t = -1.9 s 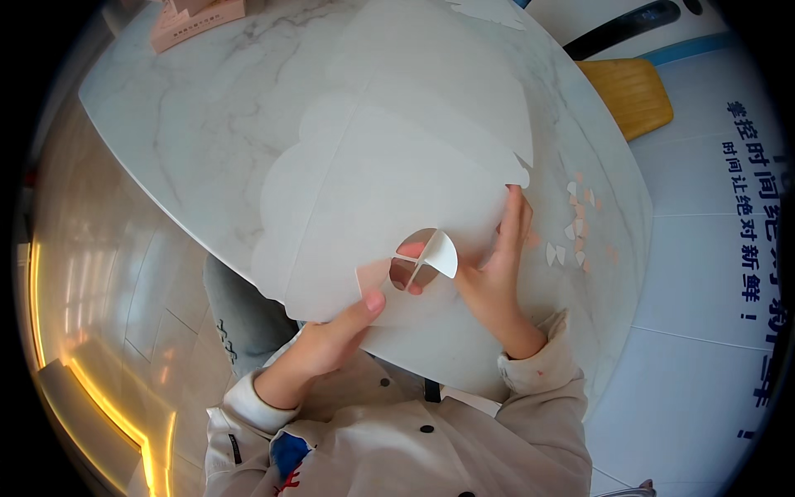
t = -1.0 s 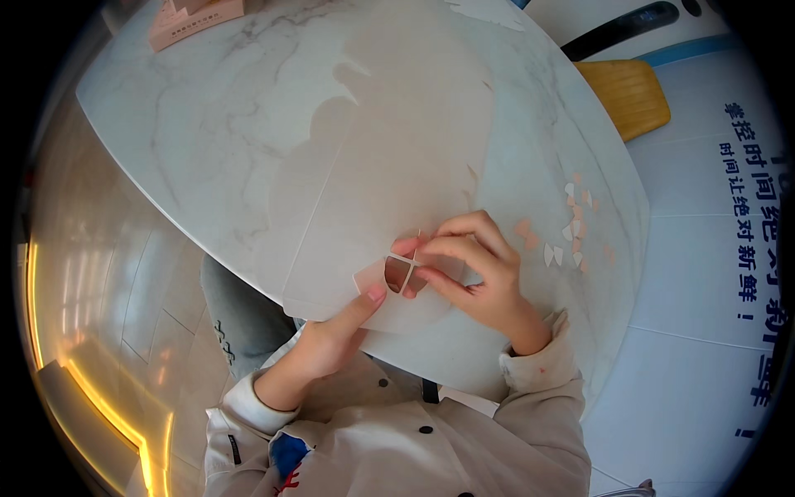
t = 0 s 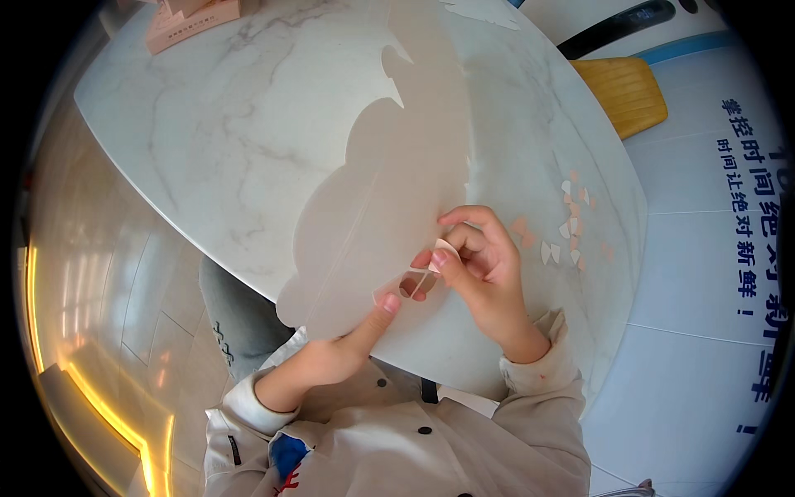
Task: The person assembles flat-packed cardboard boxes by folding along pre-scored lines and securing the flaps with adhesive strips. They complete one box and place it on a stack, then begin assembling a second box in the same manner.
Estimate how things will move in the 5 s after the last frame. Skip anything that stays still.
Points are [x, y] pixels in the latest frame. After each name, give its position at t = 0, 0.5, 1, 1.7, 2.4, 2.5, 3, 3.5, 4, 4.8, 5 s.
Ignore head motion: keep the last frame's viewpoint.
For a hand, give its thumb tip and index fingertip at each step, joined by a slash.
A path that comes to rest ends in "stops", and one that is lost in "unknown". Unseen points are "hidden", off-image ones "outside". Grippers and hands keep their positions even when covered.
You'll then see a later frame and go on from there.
pink and white cardboard box with round window: [407, 155] [402, 155] [418, 162] [417, 160] [401, 168] [402, 168] [415, 161] [403, 166] [408, 166] [393, 155] [371, 132]
small quarter-circle cardboard cutout: [442, 252] [435, 253] [444, 272] [443, 270] [430, 253] [433, 250] [453, 260] [486, 228] [515, 198] stops
small quarter-circle cardboard cutout: [385, 293] [379, 287] [390, 292] [387, 292] [370, 268] [371, 269] [372, 271] [368, 264] [378, 271] [471, 227] [490, 218]
left hand: [393, 296]/[418, 260] [392, 290]/[415, 259] [394, 299]/[419, 265] [394, 296]/[418, 274] [376, 273]/[408, 247] [378, 273]/[409, 248] [374, 269]/[410, 262] [357, 264]/[408, 253] [337, 258]/[412, 262] [336, 270]/[356, 265] [305, 257]/[319, 248]
right hand: [434, 251]/[438, 220] [433, 249]/[439, 243] [436, 251]/[455, 258] [437, 252]/[438, 271] [432, 259]/[430, 253] [432, 260]/[432, 253] [448, 265]/[443, 265] [501, 254]/[497, 216] [377, 287]/[390, 265] [400, 256]/[398, 242] [416, 231]/[420, 218]

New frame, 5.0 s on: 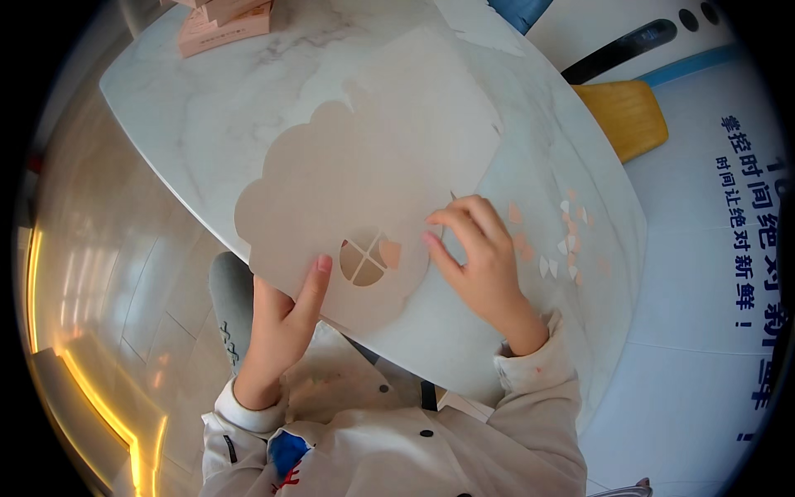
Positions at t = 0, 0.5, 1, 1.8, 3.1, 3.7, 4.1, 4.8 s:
pink and white cardboard box with round window: [385, 152] [438, 167] [457, 167] [399, 174] [396, 173] [385, 184] [363, 168] [402, 187]
left hand: [323, 257]/[336, 251] [271, 250]/[224, 201] [414, 338]/[410, 266] [336, 337]/[362, 303] [351, 338]/[368, 301] [333, 343]/[344, 324] [354, 300]/[324, 266] [348, 316]/[351, 276]
right hand: [423, 242]/[428, 229] [493, 239]/[501, 231] [523, 241]/[522, 231] [443, 302]/[454, 234] [507, 217]/[504, 207] [400, 336]/[404, 316] [402, 292]/[419, 280] [386, 333]/[397, 278]

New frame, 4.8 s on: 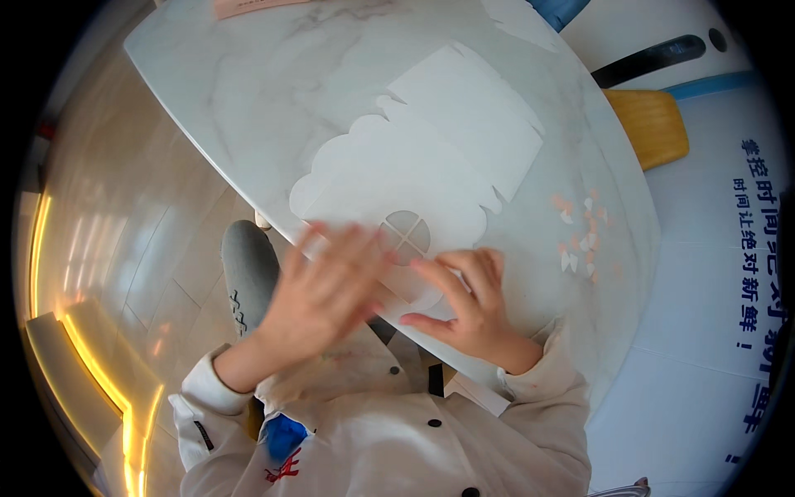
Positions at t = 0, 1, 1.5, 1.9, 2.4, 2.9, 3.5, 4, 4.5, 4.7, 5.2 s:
pink and white cardboard box with round window: [429, 168] [405, 203] [392, 159] [425, 151] [403, 177] [341, 194] [324, 213] [332, 222] [336, 230] [343, 224] [349, 227]
left hand: [365, 296]/[372, 254] [322, 289]/[315, 278] [315, 232]/[285, 199] [296, 215]/[325, 180] [352, 305]/[358, 291] [357, 304]/[374, 287] [390, 298]/[364, 277] [328, 332]/[334, 297] [343, 328]/[341, 307] [351, 322]/[345, 312] [329, 255]/[322, 213]
right hand: [402, 317]/[420, 260] [387, 289]/[390, 279] [383, 230]/[413, 181] [493, 192]/[479, 170] [417, 325]/[414, 276] [449, 300]/[441, 276] [419, 310]/[436, 303] [454, 278]/[466, 236] [415, 303]/[395, 264] [418, 296]/[410, 269] [421, 295]/[429, 285]

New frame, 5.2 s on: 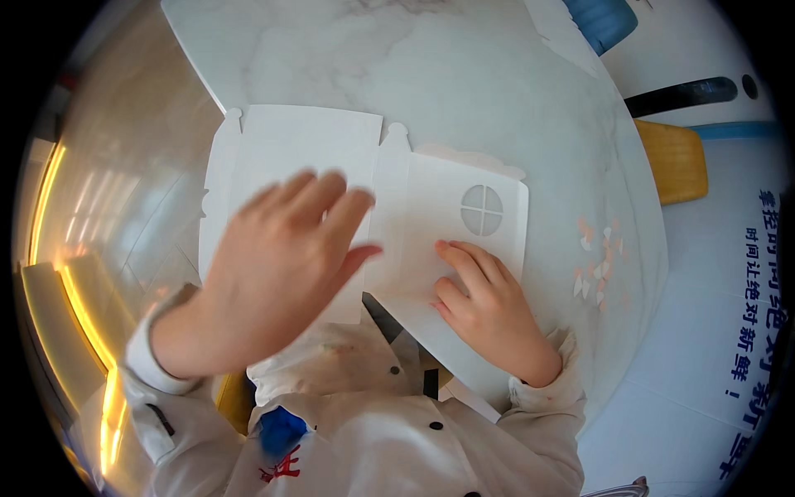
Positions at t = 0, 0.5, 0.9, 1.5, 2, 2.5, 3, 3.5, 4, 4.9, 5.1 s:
pink and white cardboard box with round window: [379, 221] [384, 217] [384, 214] [390, 214] [390, 213] [391, 213] [395, 216] [399, 219] [401, 216] [441, 197] [438, 191]
left hand: [359, 248]/[360, 204] [396, 161]/[394, 122] [387, 167]/[395, 119] [391, 174]/[404, 126] [396, 166]/[404, 119] [402, 172]/[419, 126] [403, 170]/[432, 129] [419, 159]/[435, 140] [403, 263]/[423, 153] [347, 297]/[365, 281] [360, 270]/[365, 263]
right hand: [443, 301]/[452, 293] [447, 293]/[455, 284] [445, 293]/[452, 284] [451, 292]/[457, 284] [454, 292]/[457, 283] [457, 290]/[460, 283] [462, 294]/[464, 288] [464, 298]/[468, 289] [473, 288]/[478, 282] [434, 293]/[435, 263] [446, 280]/[450, 273]

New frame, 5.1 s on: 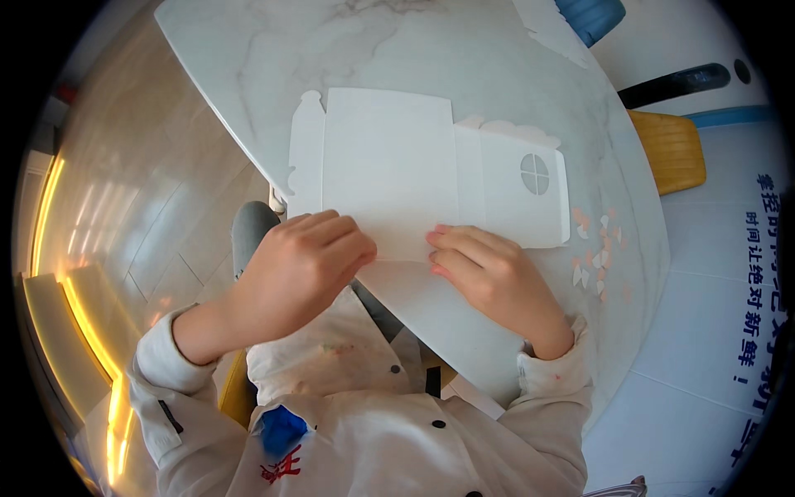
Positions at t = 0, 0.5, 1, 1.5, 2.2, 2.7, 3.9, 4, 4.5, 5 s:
pink and white cardboard box with round window: [429, 180] [423, 172] [420, 169] [414, 166] [440, 171] [361, 126] [393, 114] [392, 113] [380, 136] [382, 149]
left hand: [355, 259]/[360, 252] [362, 223]/[344, 204] [350, 232]/[321, 199] [316, 270]/[312, 250] [318, 247]/[338, 214] [328, 267]/[345, 247] [306, 185]/[304, 140] [300, 187]/[298, 142] [340, 287]/[343, 276] [401, 297]/[394, 284]
right hand: [440, 269]/[444, 261] [452, 221]/[469, 201] [413, 265]/[389, 228] [410, 269]/[394, 240] [462, 262]/[451, 247] [419, 285]/[419, 241] [445, 216]/[449, 181] [447, 221]/[443, 187] [476, 248]/[459, 224] [434, 306]/[431, 273]

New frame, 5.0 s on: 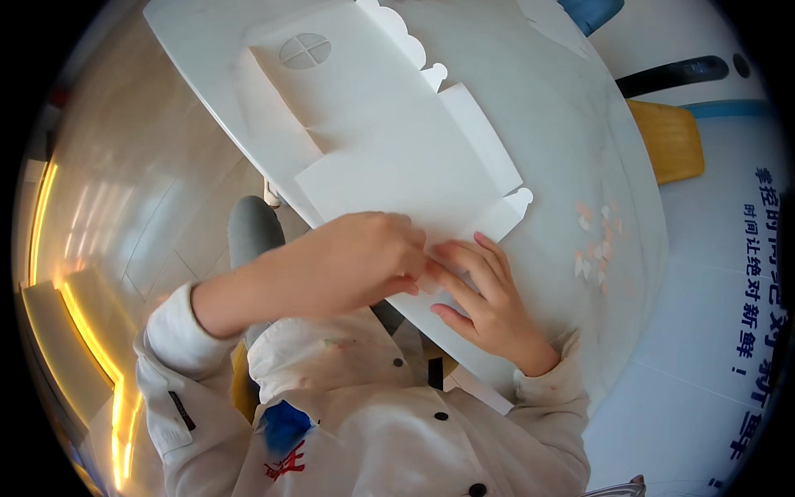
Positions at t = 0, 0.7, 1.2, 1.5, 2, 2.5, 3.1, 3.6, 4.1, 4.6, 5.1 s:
pink and white cardboard box with round window: [379, 139] [363, 154] [350, 165] [348, 160] [352, 147] [347, 147] [347, 143] [348, 130] [364, 129] [397, 110] [441, 107]
left hand: [402, 292]/[394, 278] [339, 286]/[381, 246] [355, 281]/[359, 271] [353, 266]/[355, 256] [362, 221]/[346, 215] [363, 295]/[378, 221] [278, 219]/[277, 162] [326, 208]/[328, 198] [369, 229]/[405, 200] [381, 208]/[414, 179] [373, 203]/[400, 180]
right hand: [435, 299]/[432, 266] [461, 266]/[467, 226] [419, 310]/[430, 277] [434, 279]/[436, 269] [440, 241]/[451, 242] [438, 232]/[461, 203] [446, 251]/[452, 238] [422, 215]/[425, 210] [429, 205]/[431, 209] [430, 201]/[431, 198] [436, 187]/[434, 176]

